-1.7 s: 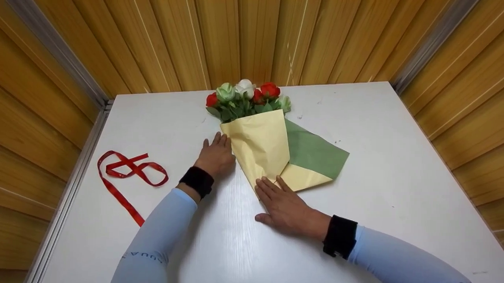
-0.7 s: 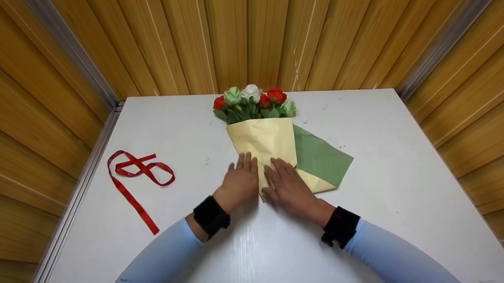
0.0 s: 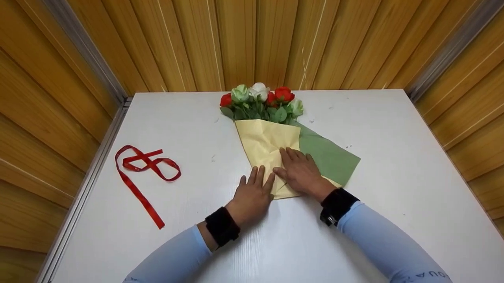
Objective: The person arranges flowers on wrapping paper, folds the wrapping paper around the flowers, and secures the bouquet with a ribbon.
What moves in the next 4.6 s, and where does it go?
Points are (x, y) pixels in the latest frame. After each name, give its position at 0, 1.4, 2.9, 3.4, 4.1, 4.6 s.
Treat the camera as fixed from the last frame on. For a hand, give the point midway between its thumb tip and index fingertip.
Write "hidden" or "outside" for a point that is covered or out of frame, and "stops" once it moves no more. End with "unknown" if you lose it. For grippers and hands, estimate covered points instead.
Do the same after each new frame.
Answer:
yellow and green wrapping paper: (282, 155) (284, 156) (285, 155) (284, 155) (273, 153) (266, 150)
left hand: (276, 187) (281, 199) (282, 189) (284, 187) (287, 188) (283, 210)
right hand: (282, 161) (292, 206) (347, 149) (315, 169) (292, 165) (268, 164)

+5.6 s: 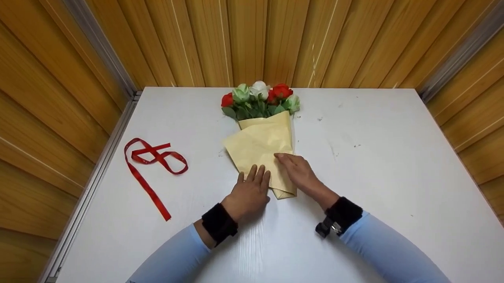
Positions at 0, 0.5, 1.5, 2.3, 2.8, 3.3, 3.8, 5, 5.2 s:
left hand: (273, 188) (276, 188) (278, 190) (285, 207) stops
right hand: (281, 160) (299, 188) (304, 208) (294, 195) (293, 188) (293, 163) (291, 165) (295, 138) (297, 130)

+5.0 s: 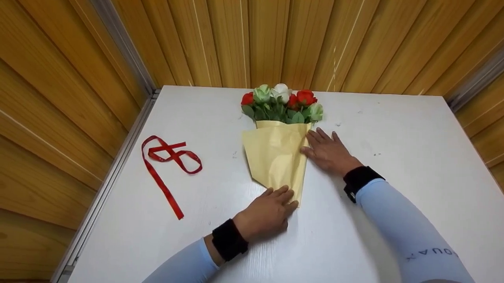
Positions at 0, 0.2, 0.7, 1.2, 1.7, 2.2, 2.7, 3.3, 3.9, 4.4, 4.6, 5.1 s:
left hand: (296, 212) (297, 212) (296, 212) (294, 212) (293, 213) (294, 212) (293, 213) (293, 213) (291, 217) (292, 215) (293, 207) (282, 198)
right hand: (309, 143) (312, 135) (310, 148) (302, 191) (307, 171) (299, 191) (306, 155) (304, 157) (309, 145) (313, 134) (306, 145) (286, 208)

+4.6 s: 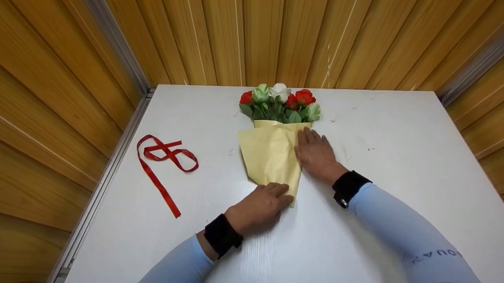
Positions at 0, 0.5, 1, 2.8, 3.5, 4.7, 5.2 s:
left hand: (290, 204) (280, 195) (265, 203) unknown
right hand: (303, 142) (283, 206) (285, 210) (276, 202) (277, 201) (273, 200) (286, 173)

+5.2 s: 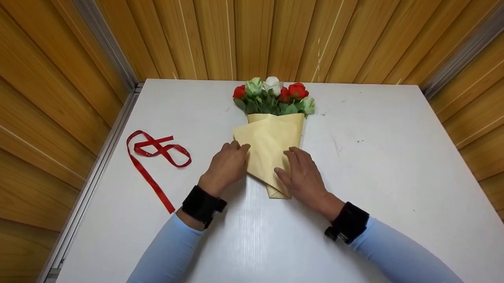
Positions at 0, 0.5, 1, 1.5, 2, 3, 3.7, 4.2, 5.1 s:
yellow and green wrapping paper: (272, 149) (273, 149) (280, 148) (306, 141) (305, 141) (329, 139) stops
bunch of red, white and green roses: (272, 97) (273, 97) (277, 96) (302, 91) (300, 92) (320, 90) stops
left hand: (250, 153) (250, 160) (252, 161) (252, 171) (227, 186) (230, 183) (230, 183) (229, 184) (220, 178)
right hand: (282, 165) (267, 152) (276, 151) (302, 145) (304, 144) (327, 141) (326, 140) (325, 136) (299, 151)

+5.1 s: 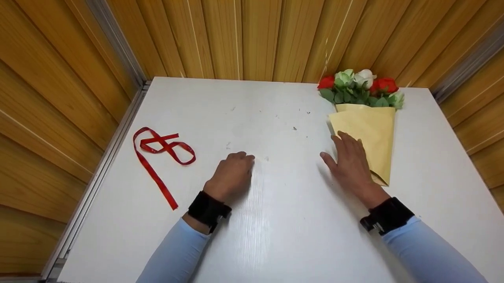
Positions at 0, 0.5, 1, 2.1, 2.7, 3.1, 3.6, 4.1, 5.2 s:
red ribbon: (162, 149) (158, 149) (196, 160) (248, 174) (257, 185) (264, 183) (272, 181) (278, 185) (283, 183)
left hand: (253, 168) (196, 160) (254, 173) (238, 178) (238, 185) (250, 180) (227, 179) (202, 181) (177, 179)
right hand: (332, 148) (311, 160) (287, 169) (314, 186) (339, 188) (295, 190) (349, 200) (379, 199) (404, 177)

